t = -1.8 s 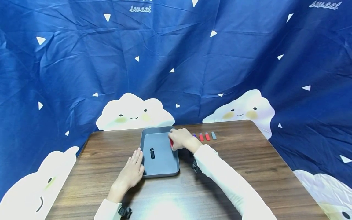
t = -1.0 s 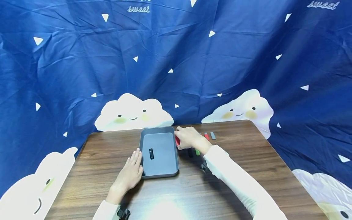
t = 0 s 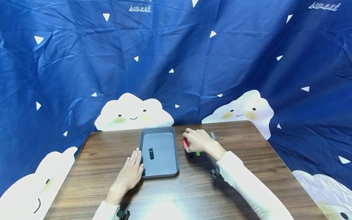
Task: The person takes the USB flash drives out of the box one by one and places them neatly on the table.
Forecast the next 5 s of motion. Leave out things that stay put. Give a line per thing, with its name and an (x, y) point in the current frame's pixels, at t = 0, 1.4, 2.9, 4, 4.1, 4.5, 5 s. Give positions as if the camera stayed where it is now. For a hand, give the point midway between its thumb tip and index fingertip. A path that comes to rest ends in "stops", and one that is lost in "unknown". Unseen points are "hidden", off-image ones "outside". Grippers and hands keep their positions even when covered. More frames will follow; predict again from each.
red USB flash drive: (186, 144) (199, 145) (206, 149) (203, 149) stops
right hand: (190, 144) (204, 146) (211, 149) (208, 148) stops

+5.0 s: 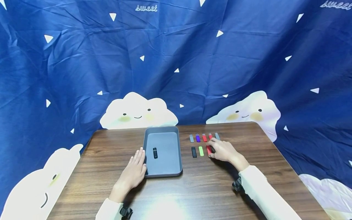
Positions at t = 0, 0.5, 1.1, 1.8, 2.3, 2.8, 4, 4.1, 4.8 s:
right hand: (211, 149) (206, 145) (191, 139) (175, 138) (167, 141) (160, 145) (158, 152) stops

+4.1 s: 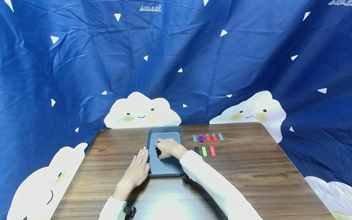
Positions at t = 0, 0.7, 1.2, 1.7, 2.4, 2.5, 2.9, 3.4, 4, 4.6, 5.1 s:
black USB flash drive: (158, 152) (158, 153) (157, 153) (158, 152) (162, 151) (164, 151) (168, 150) (173, 149) (179, 148) (187, 145) (193, 144)
right hand: (161, 152) (161, 153) (161, 153) (160, 152) (165, 151) (166, 151) (170, 150) (175, 148) (182, 148) (190, 145) (196, 144)

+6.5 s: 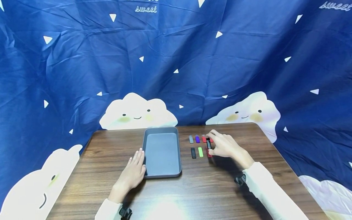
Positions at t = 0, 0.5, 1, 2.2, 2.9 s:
black USB flash drive: (209, 144) (213, 146) (218, 147) (218, 152) hidden
right hand: (211, 144) (216, 145) (221, 146) (221, 151) unknown

